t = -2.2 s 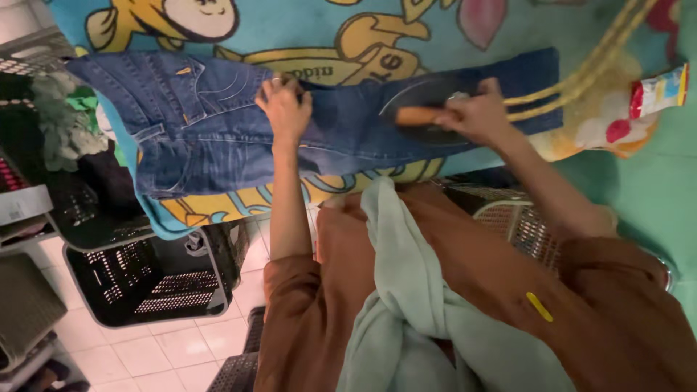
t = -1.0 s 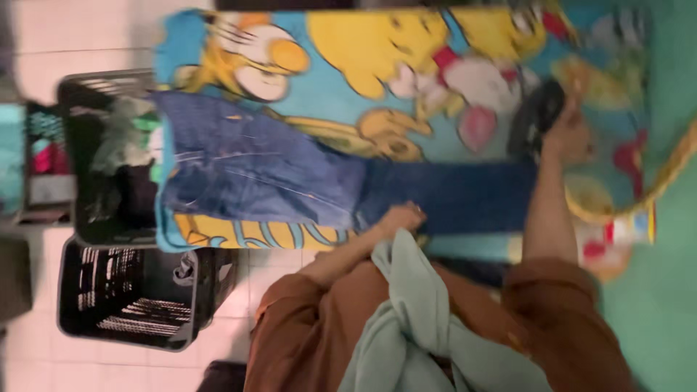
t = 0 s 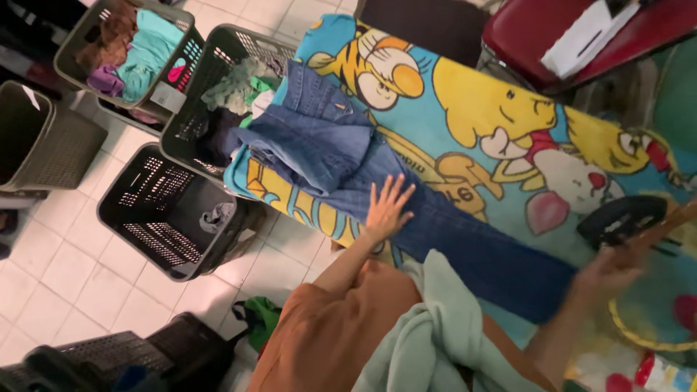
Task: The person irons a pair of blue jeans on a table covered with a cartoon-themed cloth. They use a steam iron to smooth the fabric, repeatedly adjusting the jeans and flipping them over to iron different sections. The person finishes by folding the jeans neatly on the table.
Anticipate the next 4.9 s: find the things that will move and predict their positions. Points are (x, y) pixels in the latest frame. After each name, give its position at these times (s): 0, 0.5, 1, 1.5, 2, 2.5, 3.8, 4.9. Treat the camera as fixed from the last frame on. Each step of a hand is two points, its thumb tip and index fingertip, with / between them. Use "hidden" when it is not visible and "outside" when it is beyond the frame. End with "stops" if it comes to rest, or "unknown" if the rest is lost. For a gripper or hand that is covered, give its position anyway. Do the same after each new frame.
blue jeans: (387, 196) (399, 208) (409, 214) (393, 202) (355, 175) (296, 139) hidden (320, 154)
black steam iron with wooden handle: (629, 223) (629, 223) (629, 223) (629, 223) (561, 196) (305, 106) (265, 137) (343, 149)
left hand: (415, 212)/(415, 182) (403, 196)/(398, 175) (412, 208)/(407, 181) (394, 183)/(382, 158) (283, 113)/(266, 99) (244, 96)/(244, 104) unknown
right hand: (612, 248)/(642, 244) (549, 296)/(578, 318) (568, 307)/(593, 323) unknown

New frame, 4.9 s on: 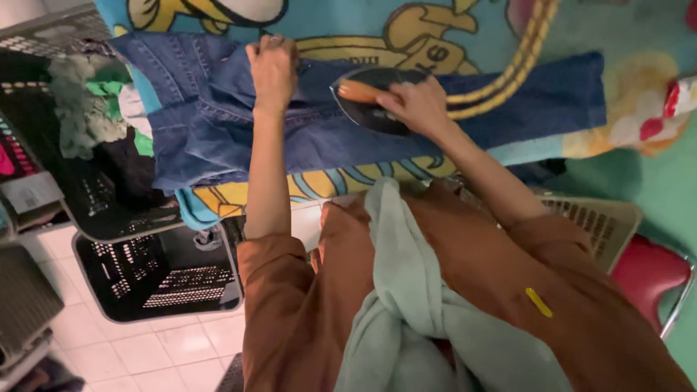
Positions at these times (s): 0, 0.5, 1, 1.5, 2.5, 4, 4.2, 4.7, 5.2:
blue jeans: (327, 114) (344, 114) (343, 82) (354, 111) (407, 85) (434, 110) (436, 97) (414, 96) (414, 98)
black steam iron with wooden handle: (379, 100) (429, 120) (361, 118) (447, 129) outside hidden hidden hidden hidden
left hand: (293, 54)/(293, 49) (293, 60)/(289, 43) (276, 35)/(276, 32) (354, 60)/(348, 51) (480, 112)/(475, 99) (438, 76)/(439, 60) (445, 53)/(437, 34) (441, 143)/(440, 112) (355, 49)/(353, 40)
right hand: (380, 98)/(395, 95) (431, 123)/(443, 119) (357, 134)/(374, 132) (445, 144)/(457, 139) outside (632, 109)/(642, 80) (635, 81)/(641, 53) (631, 80)/(636, 55) (626, 77)/(641, 52)

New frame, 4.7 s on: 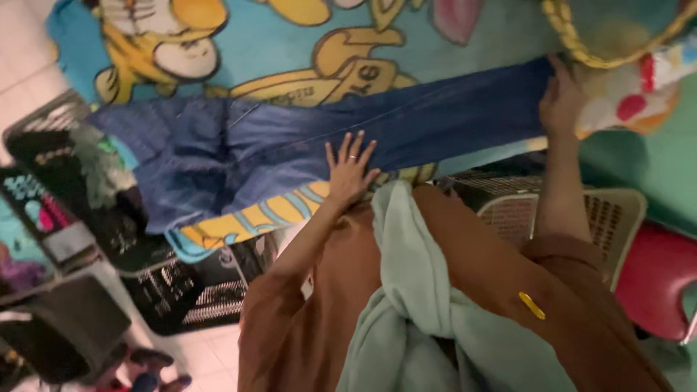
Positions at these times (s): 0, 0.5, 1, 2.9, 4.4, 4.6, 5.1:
black steam iron with wooden handle: hidden hidden hidden outside (414, 140) (412, 107) outside
left hand: (377, 166)/(369, 137) (273, 96)/(270, 89) (315, 87)/(301, 72) (410, 153)/(407, 128) (295, 83)/(294, 82) (222, 133)/(223, 132) (183, 237)/(188, 235)
right hand: (557, 77)/(554, 52) (555, 72)/(564, 44) (539, 65)/(568, 41) outside (413, 148)/(423, 136) (410, 106)/(424, 96) outside

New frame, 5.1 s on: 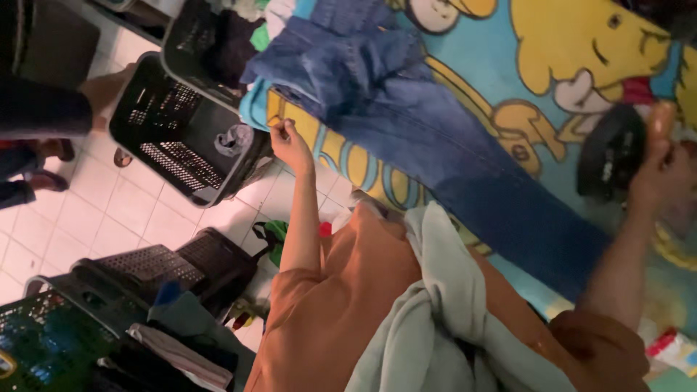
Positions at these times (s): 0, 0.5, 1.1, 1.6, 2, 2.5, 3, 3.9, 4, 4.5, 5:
blue jeans: (425, 136) (409, 110) (426, 104) (391, 142) (404, 163) (388, 153) (418, 152) (370, 158) (407, 145) (427, 139) (420, 128)
black steam iron with wooden handle: (621, 152) (566, 146) stops
left hand: (287, 116)/(288, 118) (218, 23)/(219, 35) (328, 99)/(340, 76) (310, 57)/(305, 41) (336, 62)/(320, 45) (435, 181)/(450, 155) (265, 74)/(252, 98) outside outside outside outside
right hand: (660, 143)/(656, 151) (508, 56)/(544, 48) (422, 44)/(453, 32) (454, 96)/(455, 96) (583, 283)/(629, 331) (560, 287)/(592, 312) (564, 275)/(572, 279) unknown

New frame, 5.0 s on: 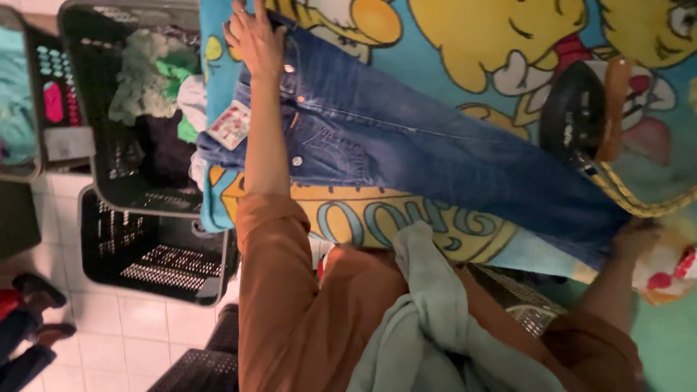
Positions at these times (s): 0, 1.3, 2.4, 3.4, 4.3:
blue jeans: (403, 142) (396, 174) (393, 197) (426, 175) (437, 188)
left hand: (283, 19)/outside (207, 182)/(184, 168) (272, 97)/(262, 54) (420, 139)/(419, 123) (500, 221)/(519, 189)
right hand: (648, 195)/(657, 203) (656, 252)/(678, 266) (389, 147)/(400, 133) (637, 243)/(657, 261) (626, 271)/(641, 282)

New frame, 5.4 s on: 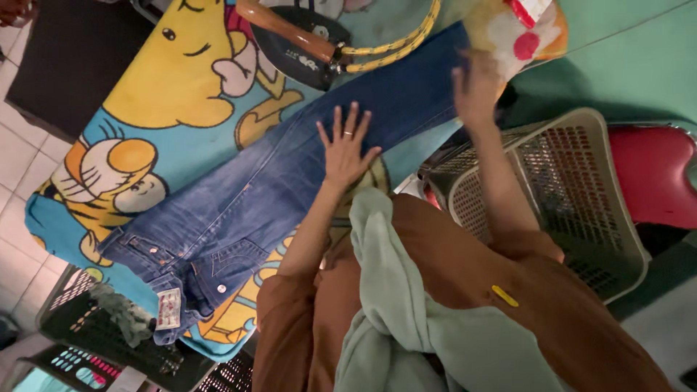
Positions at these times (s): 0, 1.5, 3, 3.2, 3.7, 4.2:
blue jeans: (289, 169) (221, 217) (184, 230) (185, 226) (179, 249) (171, 249)
black steam iron with wooden handle: (300, 44) (280, 42) (241, 226) (242, 213) (211, 255) (211, 255)
left hand: (383, 147)/(369, 108) (204, 285)/(187, 276) (161, 317)/(166, 321) (164, 312)/(172, 313) (156, 308)/(169, 305) (157, 308)/(169, 307)
right hand: (452, 66)/(461, 45) (233, 26)/(260, 22) (226, 232)/(210, 200) (230, 216)/(205, 187) (187, 317)/(177, 323) (204, 317)/(194, 321)

